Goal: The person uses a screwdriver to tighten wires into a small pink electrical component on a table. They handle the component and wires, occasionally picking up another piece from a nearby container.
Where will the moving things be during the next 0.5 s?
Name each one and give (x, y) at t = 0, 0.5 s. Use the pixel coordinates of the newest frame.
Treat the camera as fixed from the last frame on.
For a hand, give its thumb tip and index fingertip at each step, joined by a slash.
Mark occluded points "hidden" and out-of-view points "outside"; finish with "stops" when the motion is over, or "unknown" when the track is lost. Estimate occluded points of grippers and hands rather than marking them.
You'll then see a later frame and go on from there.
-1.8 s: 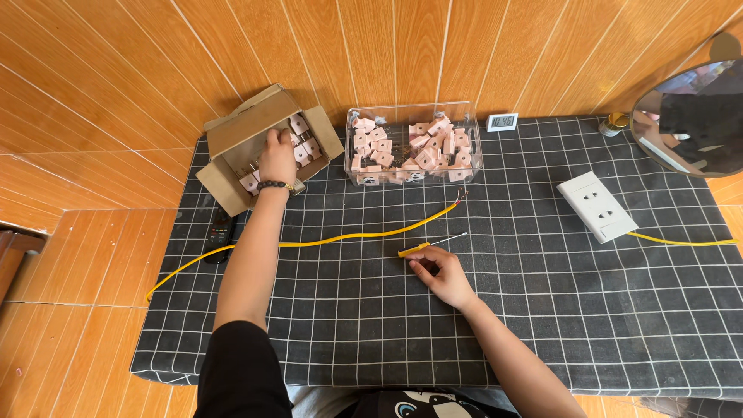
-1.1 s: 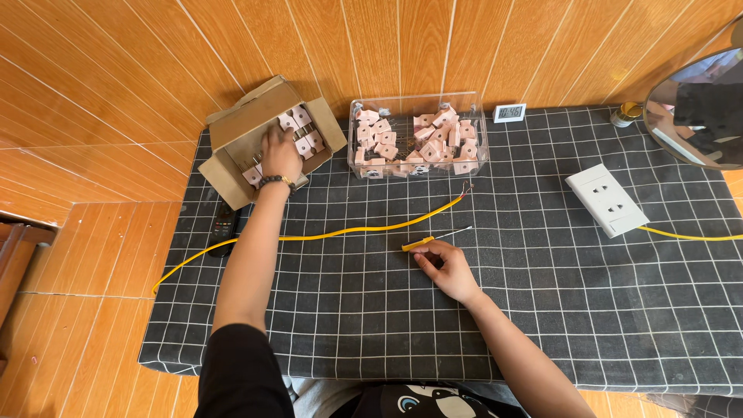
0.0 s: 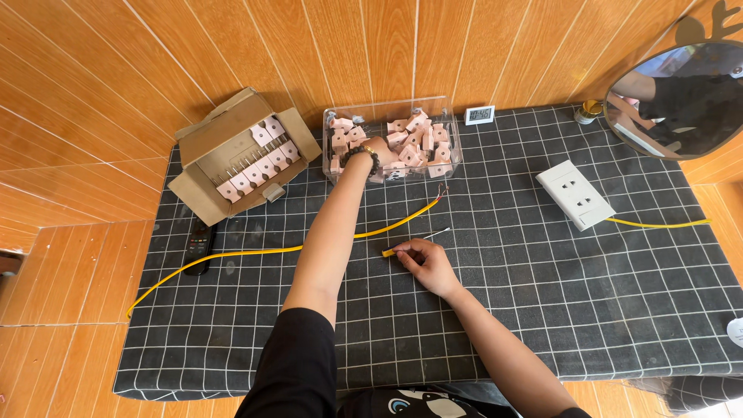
left hand: (403, 162)/(390, 157) (388, 149)/(381, 146)

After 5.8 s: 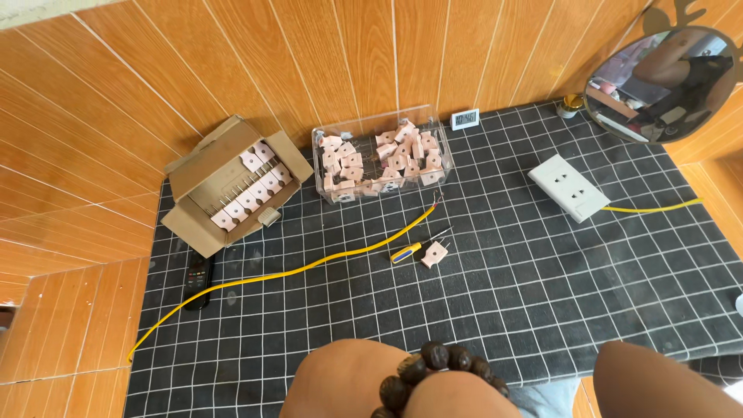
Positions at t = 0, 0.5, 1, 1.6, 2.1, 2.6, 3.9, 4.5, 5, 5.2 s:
yellow-handled screwdriver: (418, 245) (418, 245) (418, 245) (411, 246) (399, 247) stops
pink electrical plug: (434, 253) (434, 253) (434, 253) (441, 243) (441, 237) (443, 223) (446, 223) (439, 218) stops

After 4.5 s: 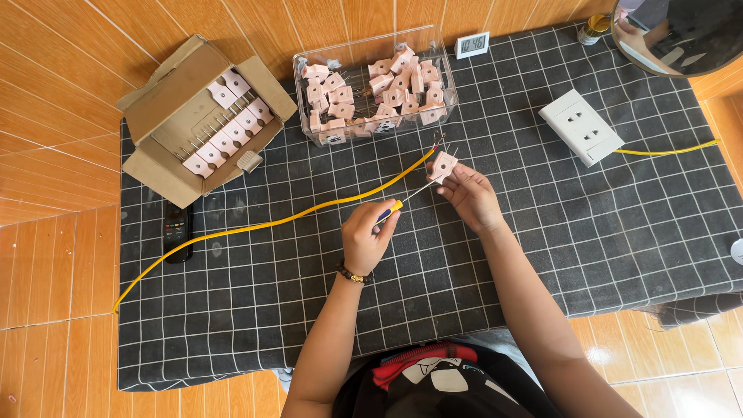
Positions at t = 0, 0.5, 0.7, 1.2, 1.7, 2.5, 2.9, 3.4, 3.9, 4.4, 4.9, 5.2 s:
left hand: (396, 212)/(394, 202) (392, 208)/(398, 202) (389, 206)/(395, 201) (387, 206)/(395, 200) (385, 207)/(394, 199) (383, 205)/(388, 197) (388, 205)/(382, 190) (388, 204)/(389, 196) (396, 212)/(396, 200) stops
right hand: (453, 165)/(438, 160) (451, 173)/(436, 158) (451, 173)/(437, 158) (445, 175)/(436, 158) (441, 179)/(442, 161) (436, 183)/(439, 161) (439, 181)/(438, 161) (443, 174)/(437, 160) (459, 168)/(439, 162) (455, 172)/(437, 163) (447, 176)/(441, 156) (441, 179)/(444, 154)

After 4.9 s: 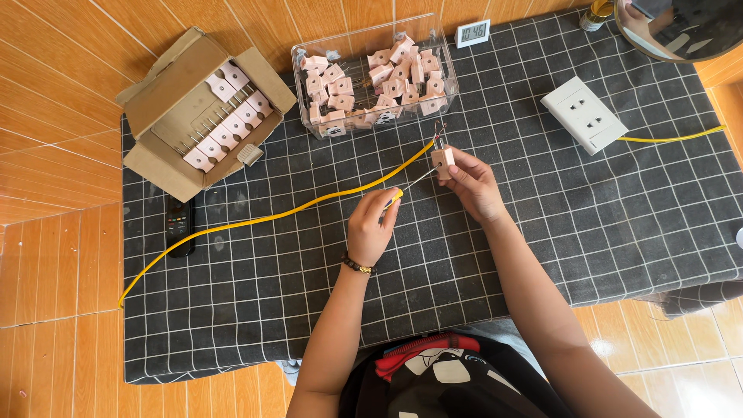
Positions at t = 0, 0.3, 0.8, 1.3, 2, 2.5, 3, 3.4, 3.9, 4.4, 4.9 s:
yellow-handled screwdriver: (401, 193) (400, 191) (396, 192) (394, 191) (394, 192) (391, 194) (392, 194) (372, 186) (361, 178) (370, 178) (395, 175)
left hand: (396, 199)/(398, 189) (391, 197)/(397, 187) (386, 196)/(389, 182) (383, 193)/(390, 188) (386, 197)/(386, 181) (377, 189)/(384, 187) (377, 189)/(386, 187) (365, 184)/(363, 177) (360, 184)/(361, 174) (372, 188)/(371, 172) (397, 194)/(400, 172)
right hand: (449, 167)/(442, 147) (442, 171)/(445, 145) (438, 176)/(443, 148) (438, 177)/(441, 148) (439, 177)/(439, 149) (434, 179)/(434, 151) (432, 175)/(433, 148) (436, 168)/(442, 142) (432, 174)/(440, 150) (430, 178)/(438, 154) (429, 180)/(435, 155)

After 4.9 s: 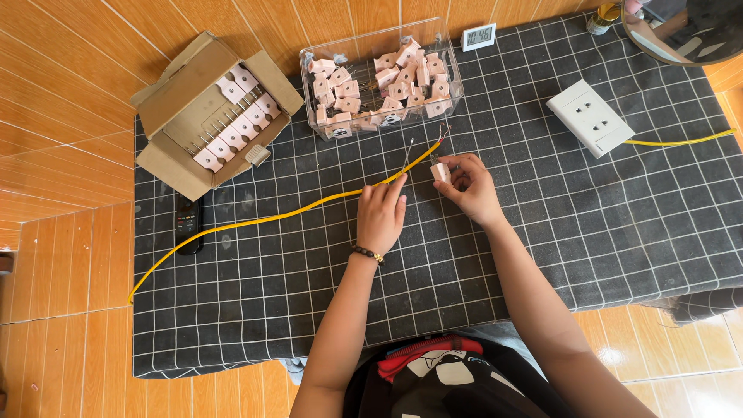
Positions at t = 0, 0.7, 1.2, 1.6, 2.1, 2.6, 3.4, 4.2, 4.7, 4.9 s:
yellow-handled screwdriver: (401, 176) (375, 191) (400, 185) (360, 202) (402, 192) (401, 195) (405, 194) (403, 191) (358, 176) (361, 178)
left hand: (402, 196)/(405, 174) (379, 194)/(381, 187) (401, 198)/(404, 184) (359, 192)/(362, 194) (391, 200)/(395, 190) (394, 199)/(395, 192) (397, 200)/(399, 191) (396, 201)/(396, 182) (358, 184)/(355, 173) (362, 186)/(359, 175)
right hand: (434, 183)/(440, 158) (435, 184)/(441, 160) (434, 184)/(440, 160) (436, 184)/(442, 160) (436, 180)/(441, 157) (454, 174)/(445, 150) (448, 176)/(445, 149) (438, 174)/(443, 148) (435, 182)/(438, 155) (434, 183)/(437, 157)

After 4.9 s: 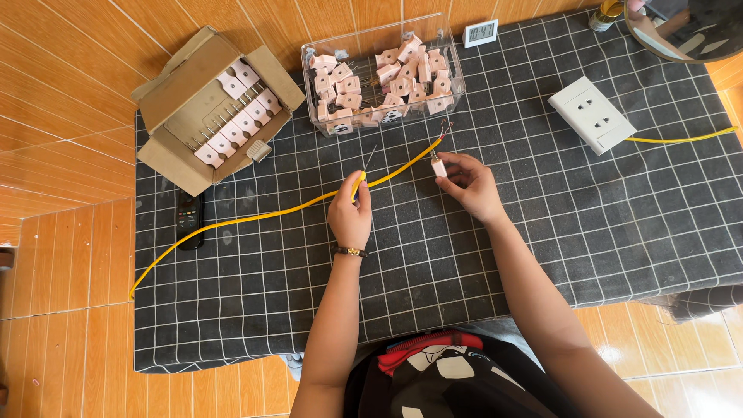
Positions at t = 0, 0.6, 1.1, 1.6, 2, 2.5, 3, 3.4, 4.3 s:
yellow-handled screwdriver: (362, 175) (378, 172) (399, 172) (362, 197) (385, 186) (365, 195) (406, 194) (406, 193) (399, 193)
left hand: (364, 183)/(360, 172) (377, 186)/(376, 171) (397, 188)/(400, 169) (367, 188)/(368, 182) (388, 192)/(389, 181) (365, 189)/(368, 184) (398, 201)/(402, 188) (399, 202)/(404, 191) (388, 190)/(391, 187)
right hand: (435, 180)/(439, 154) (435, 182)/(437, 156) (434, 184)/(435, 156) (435, 183)/(437, 158) (435, 183)/(437, 157) (435, 180)/(439, 157) (459, 165)/(449, 147) (462, 167)/(450, 147) (442, 174)/(444, 153)

